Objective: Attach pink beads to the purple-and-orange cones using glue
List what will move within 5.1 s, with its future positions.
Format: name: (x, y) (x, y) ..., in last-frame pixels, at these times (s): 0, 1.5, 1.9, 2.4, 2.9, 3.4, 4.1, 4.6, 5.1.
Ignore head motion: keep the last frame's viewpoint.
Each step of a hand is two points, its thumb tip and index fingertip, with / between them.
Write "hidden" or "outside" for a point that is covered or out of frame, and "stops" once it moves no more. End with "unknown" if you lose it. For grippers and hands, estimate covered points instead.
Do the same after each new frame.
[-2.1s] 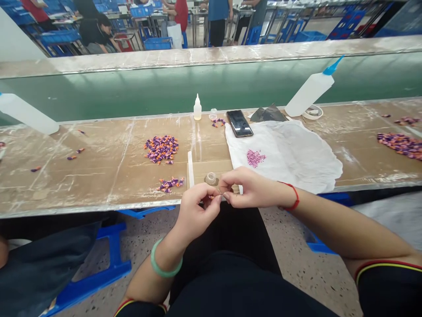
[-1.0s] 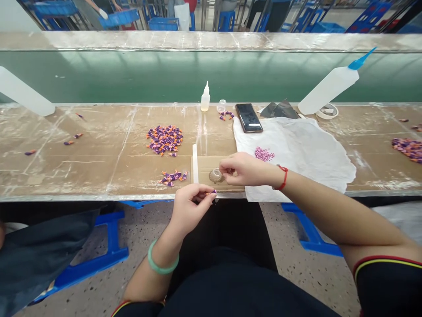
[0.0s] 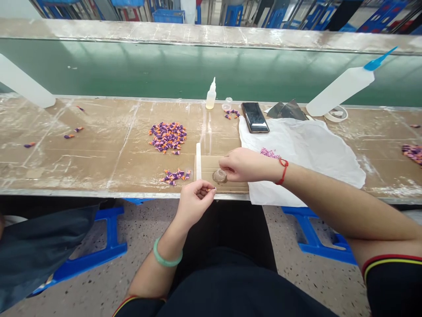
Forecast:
purple-and-orange cone: (214, 189) (239, 201) (243, 203) (240, 204) (240, 203) (243, 198) (214, 174) (249, 189) (237, 189)
tiny pink bead: hidden (243, 199) (246, 202) (242, 204) (241, 203) (247, 199) (217, 175) (252, 190) (242, 190)
left hand: (216, 191)/(214, 193) (246, 208)/(236, 200) (249, 209)/(241, 202) (245, 208)/(238, 203) (245, 206)/(236, 203) (250, 200)/(237, 199) (221, 174)/(206, 179) (253, 191)/(245, 192) (240, 190)/(233, 191)
right hand: (229, 171)/(234, 173) (249, 200)/(250, 205) (250, 201)/(250, 208) (248, 202)/(244, 211) (247, 202)/(247, 213) (253, 188)/(253, 196) (253, 184)/(248, 190) (257, 188)/(258, 200) (249, 188)/(249, 197)

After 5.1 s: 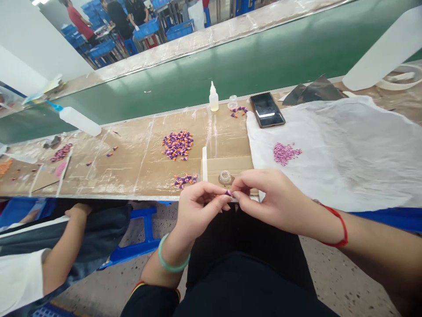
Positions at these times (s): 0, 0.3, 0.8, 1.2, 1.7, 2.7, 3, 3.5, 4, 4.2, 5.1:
purple-and-orange cone: (228, 193) (191, 177) hidden hidden hidden hidden hidden hidden hidden hidden hidden
purple-and-orange cone: hidden hidden hidden (166, 166) (187, 168) (217, 196) (217, 195) (225, 200) (287, 197) (287, 202) (270, 200)
left hand: (230, 194)/(225, 194) (192, 171)/(191, 173) (181, 158)/(180, 160) (165, 169)/(163, 169) (189, 169)/(183, 168) (215, 192)/(215, 195) (216, 191)/(215, 194) (224, 196)/(223, 200) (291, 192)/(291, 177) (289, 196)/(289, 182) (270, 196)/(268, 202)
right hand: (238, 192)/(238, 201) (259, 175)/(261, 184) (281, 172)/(280, 183) (301, 166)/(299, 172) (295, 166)/(292, 169) (294, 163)/(292, 167) (288, 167)/(286, 171) (287, 161)/(289, 165) (290, 174)/(293, 180) (289, 178)/(290, 178) (275, 193)/(275, 194)

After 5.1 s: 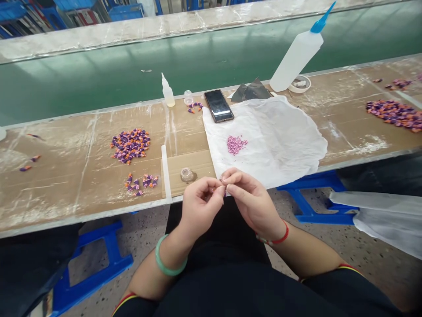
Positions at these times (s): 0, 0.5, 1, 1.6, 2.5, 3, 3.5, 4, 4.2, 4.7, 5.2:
purple-and-orange cone: (224, 193) (222, 197) (224, 201) (227, 205) (222, 201) hidden hidden hidden (189, 201) (181, 198) (170, 195)
left hand: (224, 189)/(223, 195) (223, 189)/(221, 196) (219, 191)/(220, 198) (221, 200)/(226, 188) (223, 192)/(219, 202) (219, 201)/(227, 213) (210, 196)/(217, 200) (193, 203)/(193, 202) (187, 200)/(189, 202) (183, 199)/(185, 199) (172, 197)/(171, 197)
right hand: (227, 185)/(227, 186) (232, 186)/(231, 193) (220, 189)/(220, 194) (227, 185)/(221, 188) (226, 194)/(219, 196) (227, 200)/(229, 206) (220, 201)/(221, 203) (213, 182)/(215, 186) (203, 174)/(205, 179) (190, 173)/(195, 175) (179, 179)/(188, 181)

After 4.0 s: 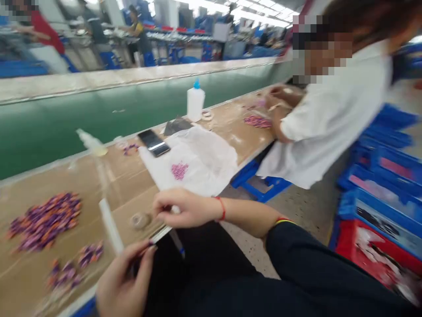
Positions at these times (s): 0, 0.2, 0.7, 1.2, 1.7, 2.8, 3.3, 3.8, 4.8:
purple-and-orange cone: hidden (149, 252) (141, 254) (122, 260) (118, 269) (117, 273) (127, 263) (103, 257) hidden
tiny pink bead: hidden hidden hidden (130, 230) (123, 263) (125, 267) (132, 258) (108, 254) hidden
left hand: (152, 252)/(152, 251) (146, 252)/(149, 252) (143, 253)/(146, 253) (125, 261)/(124, 260) (122, 276)/(117, 271) (119, 278)/(117, 275) (132, 268)/(125, 265) (102, 256)/(103, 254) (98, 247)/(106, 242)
right hand: (162, 219)/(164, 222) (155, 214)/(157, 218) (144, 219)/(151, 219) (129, 234)/(140, 230) (120, 263)/(134, 262) (131, 260)/(140, 266) (145, 233)/(139, 238) (167, 205)/(171, 207) (194, 177)/(193, 178)

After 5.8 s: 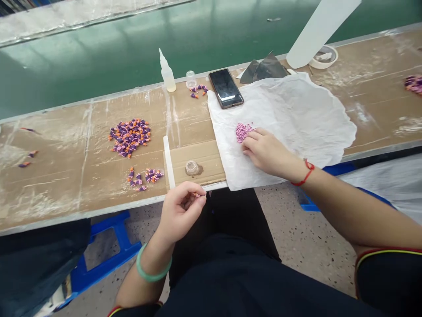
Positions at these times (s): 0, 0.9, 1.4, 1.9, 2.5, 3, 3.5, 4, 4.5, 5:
purple-and-orange cone: (205, 195) (233, 196) hidden hidden (196, 189) (187, 187) (181, 183) (181, 190) (184, 190) (186, 191)
tiny pink bead: hidden hidden hidden hidden hidden hidden (189, 166) (188, 187) (190, 189) (191, 191)
left hand: (205, 195)/(204, 200) (237, 186)/(235, 184) (228, 184)/(226, 192) (226, 195)/(223, 200) (200, 188)/(195, 191) (190, 183)/(186, 188) (184, 184)/(181, 185) (184, 195)/(180, 193) (187, 196)/(182, 195) (189, 196)/(185, 195)
right hand: (244, 151)/(246, 157) (237, 177)/(235, 185) (228, 181)/(230, 185) (233, 189)/(238, 198) (210, 168)/(216, 174) (197, 163)/(202, 166) (190, 169)/(199, 173) (188, 185)/(196, 193) (193, 187)/(197, 195) (194, 188)/(196, 198)

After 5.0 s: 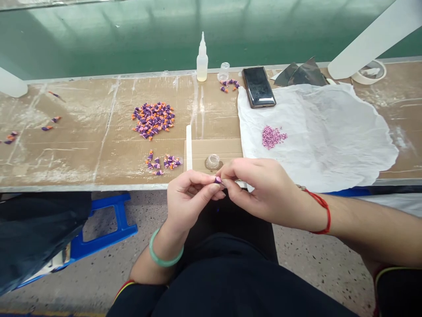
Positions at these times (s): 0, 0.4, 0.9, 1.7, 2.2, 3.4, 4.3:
purple-and-orange cone: (218, 180) (223, 187) (227, 186) (177, 161) hidden hidden hidden
purple-and-orange cone: hidden hidden hidden hidden hidden (179, 158) (197, 184)
tiny pink bead: (221, 181) (227, 185) (231, 185) (180, 161) hidden hidden hidden
left hand: (222, 185)/(214, 185) (219, 190)/(226, 189) (224, 189)/(229, 190) (177, 162)/(178, 162) (153, 140)/(151, 140) (180, 154)/(177, 159) (199, 181)/(195, 187)
right hand: (226, 179)/(225, 190) (237, 181)/(229, 191) (238, 183)/(236, 195) (246, 168)/(244, 170) (261, 160)/(260, 165) (274, 150)/(271, 153) (271, 147)/(268, 151)

